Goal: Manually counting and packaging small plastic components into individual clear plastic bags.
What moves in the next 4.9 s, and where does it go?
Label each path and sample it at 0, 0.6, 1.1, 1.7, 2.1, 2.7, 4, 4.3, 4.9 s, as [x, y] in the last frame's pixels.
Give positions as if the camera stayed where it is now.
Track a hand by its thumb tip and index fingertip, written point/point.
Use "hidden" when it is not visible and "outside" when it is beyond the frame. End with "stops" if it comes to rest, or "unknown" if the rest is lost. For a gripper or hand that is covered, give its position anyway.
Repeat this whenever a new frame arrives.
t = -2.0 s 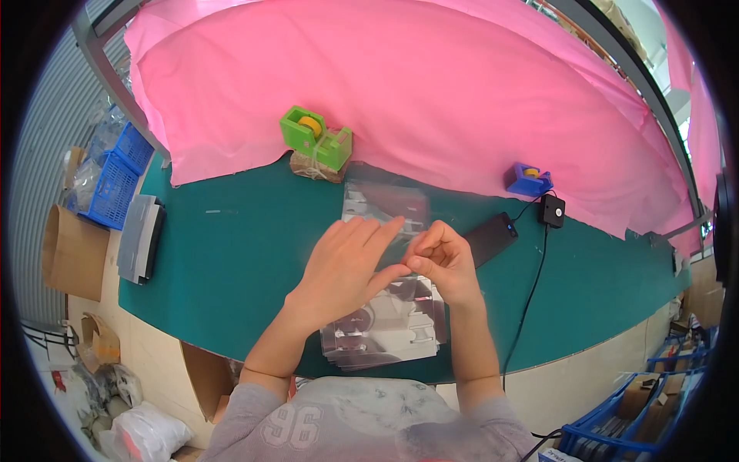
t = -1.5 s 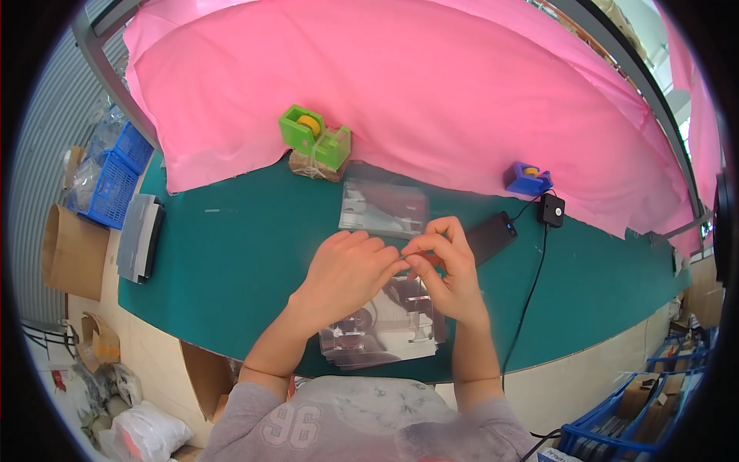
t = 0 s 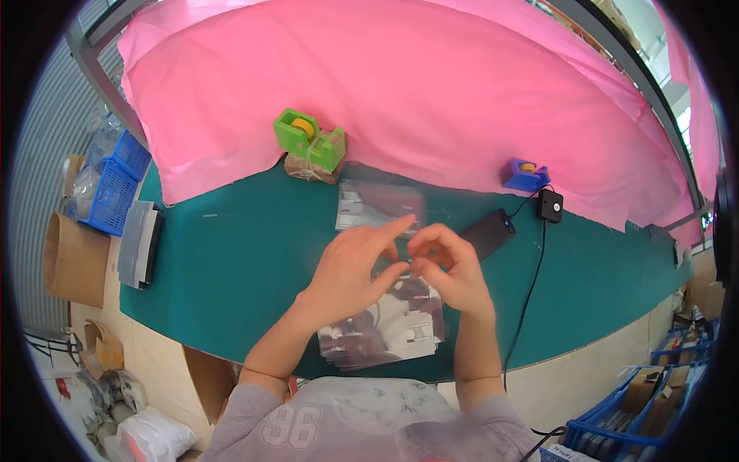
clear plastic packaging sheet: [385, 281] [379, 284] [386, 285] [411, 284] [424, 285] [436, 283] [385, 214] [385, 205] [384, 216]
left hand: [403, 274]/[417, 223] [409, 282]/[419, 246] [412, 281]/[425, 253] [420, 276]/[424, 258] [414, 279]/[414, 265] [401, 282]/[400, 265] [352, 217]/[352, 212] [353, 236]/[358, 222] [355, 238]/[358, 235]
right hand: [414, 268]/[406, 249] [424, 274]/[424, 255] [430, 271]/[433, 263] [452, 262]/[457, 252] [463, 260]/[469, 250] [489, 250]/[495, 243] [426, 224]/[425, 221] [415, 234]/[413, 230] [417, 207]/[417, 194]

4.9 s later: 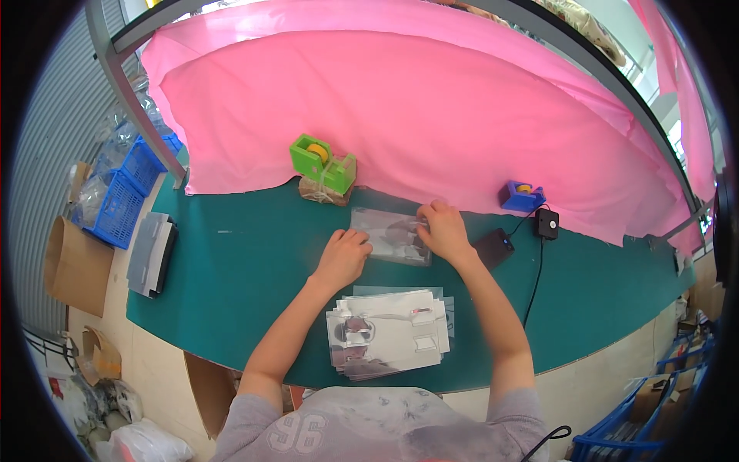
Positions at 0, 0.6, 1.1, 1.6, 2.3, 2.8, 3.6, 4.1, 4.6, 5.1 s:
clear plastic packaging sheet: [390, 236] [385, 238] [386, 239] [393, 238] [404, 247] hidden hidden hidden hidden hidden
clear plastic packaging sheet: hidden hidden hidden [388, 333] [398, 305] [401, 286] [394, 309] [391, 293] [393, 275] [391, 290]
left hand: [363, 257]/[366, 254] [378, 265]/[403, 262] [385, 269]/[404, 271] [393, 267]/[404, 259] [385, 260]/[391, 224] [405, 288]/[413, 255] [406, 310]/[401, 293] [383, 287]/[376, 279] [376, 259]/[380, 213] [419, 284]/[429, 238]
right hand: [421, 227]/[421, 215] [398, 229]/[397, 217] [379, 215]/[372, 208] [388, 304]/[386, 293] [430, 307]/[418, 304] [429, 279]/[430, 255] [440, 302]/[441, 290] [433, 282]/[432, 271] [438, 270]/[435, 256] [429, 275]/[435, 243]

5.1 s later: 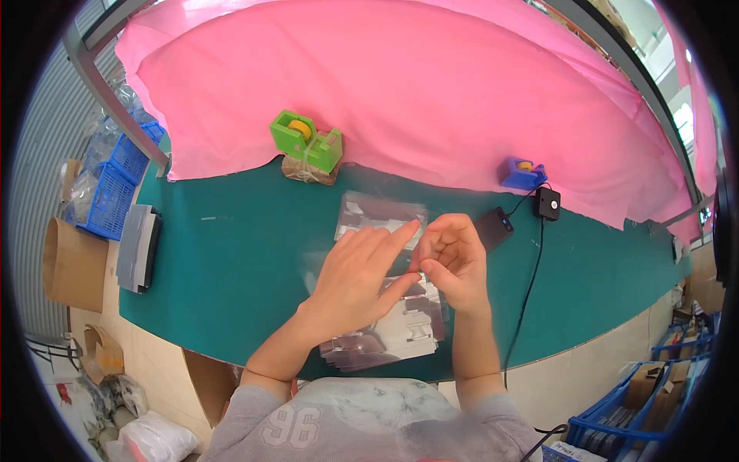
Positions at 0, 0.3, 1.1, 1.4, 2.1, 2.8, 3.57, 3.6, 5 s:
clear plastic packaging sheet: [379, 283] [373, 284] [391, 288] [400, 285] [425, 281] [440, 279] [437, 264] [438, 263] [387, 284]
left hand: [410, 275]/[421, 225] [411, 282]/[416, 244] [409, 276]/[405, 268] [408, 274]/[405, 268] [402, 272]/[397, 267] [393, 270]/[390, 258] [367, 245]/[377, 217] [367, 245]/[376, 211] [403, 274]/[403, 261]
right hand: [421, 266]/[427, 230] [423, 276]/[427, 234] [435, 262]/[435, 254] [441, 258]/[445, 249] [471, 248]/[470, 241] [488, 241]/[488, 237] [502, 231]/[498, 232] [504, 231]/[501, 232] [413, 264]/[413, 255]

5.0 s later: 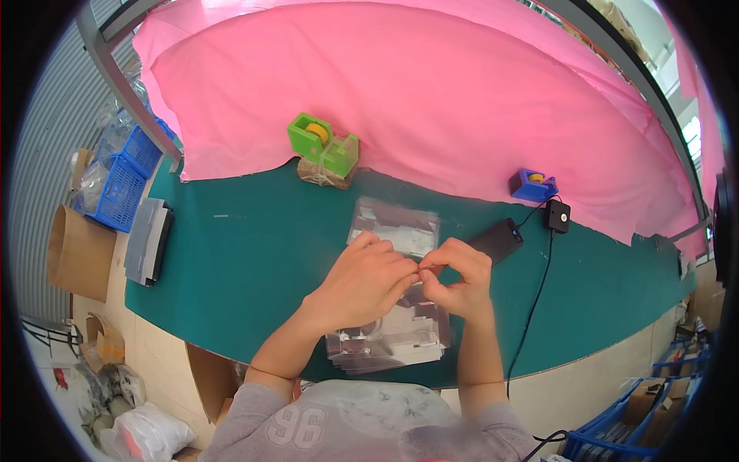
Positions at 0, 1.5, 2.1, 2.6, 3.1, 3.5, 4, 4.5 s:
clear plastic packaging sheet: [398, 289] [398, 288] [392, 284] [397, 286] [412, 290] [430, 286] [443, 284] [452, 278]
left hand: [415, 280]/[415, 268] [406, 283]/[431, 235] [417, 278]/[433, 238] [420, 279]/[426, 263] [423, 279]/[427, 266] [421, 278]/[421, 268] [413, 280]/[415, 265] [406, 273]/[409, 259]
right hand: [425, 271]/[425, 262] [419, 278]/[415, 265] [437, 268]/[439, 250] [439, 268]/[443, 261] [459, 257]/[462, 253] [477, 256]/[480, 248] [491, 249]/[495, 241] [505, 246]/[508, 240]

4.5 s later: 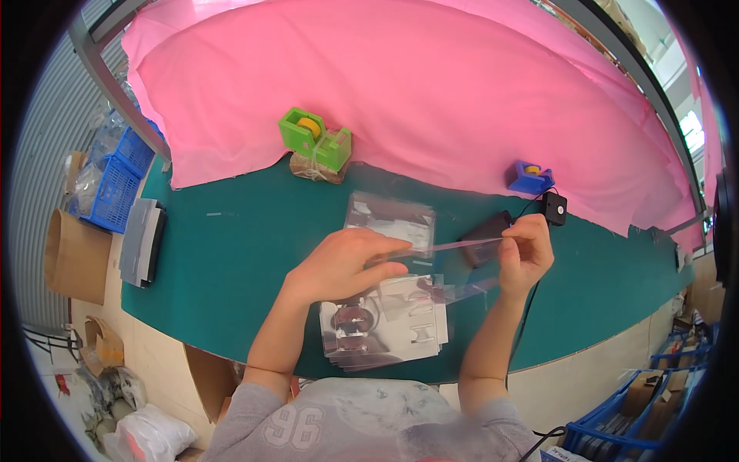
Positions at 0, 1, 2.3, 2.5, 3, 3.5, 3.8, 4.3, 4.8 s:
clear plastic packaging sheet: [448, 274] [395, 225] [391, 231] [388, 232] [393, 228] [393, 228] hidden hidden hidden
clear plastic packaging sheet: hidden hidden hidden hidden [383, 322] [384, 312] [386, 286] [397, 280] [399, 297]
left hand: [401, 269]/[404, 254] [363, 249]/[366, 235] [363, 251]/[365, 248] [363, 252]/[366, 249] [364, 247]/[366, 243] [360, 245]/[361, 218] [389, 278]/[388, 226] [401, 278]/[406, 249] [401, 286]/[400, 273]
right hand: [502, 239]/[505, 234] [429, 247]/[430, 247] [380, 203]/[375, 195] [384, 196]/[384, 188] [376, 356]/[355, 319] [406, 316]/[397, 309] [430, 282]/[418, 272] [418, 272]/[413, 252] [421, 279]/[420, 270]

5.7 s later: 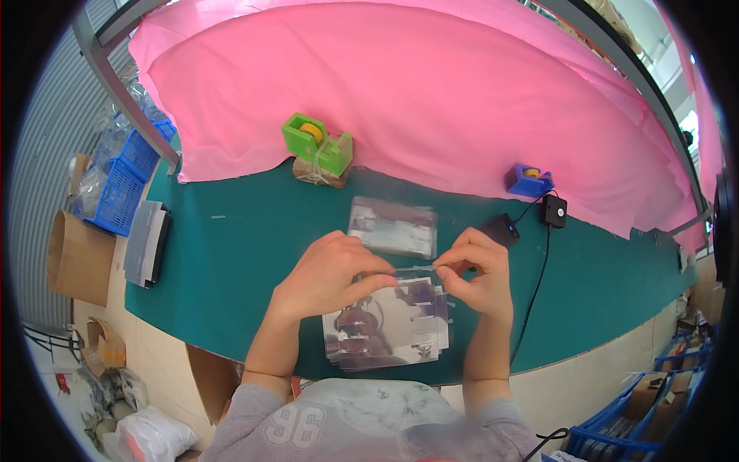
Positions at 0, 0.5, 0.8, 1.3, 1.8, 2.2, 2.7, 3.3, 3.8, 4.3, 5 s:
clear plastic packaging sheet: [395, 293] [395, 267] [397, 280] [382, 288] [381, 297] [398, 296] [420, 291] [436, 287] [448, 282] [450, 279] [396, 288]
left hand: [388, 285]/[384, 273] [378, 253]/[378, 254] [394, 269]/[397, 261] [418, 280]/[421, 243] [419, 291]/[418, 279] [423, 286]/[414, 277] [420, 281]/[418, 270] [412, 277]/[405, 269] [404, 277]/[398, 273] [393, 275]/[394, 258] [400, 285]/[420, 233]
right hand: [444, 268]/[443, 261] [435, 270]/[436, 248] [422, 271]/[417, 247] [432, 266]/[434, 242] [428, 279]/[433, 270] [443, 271]/[449, 263] [464, 254]/[470, 248] [484, 248]/[489, 242] [493, 243]/[497, 240] [505, 238]/[505, 236] [412, 271]/[403, 258]

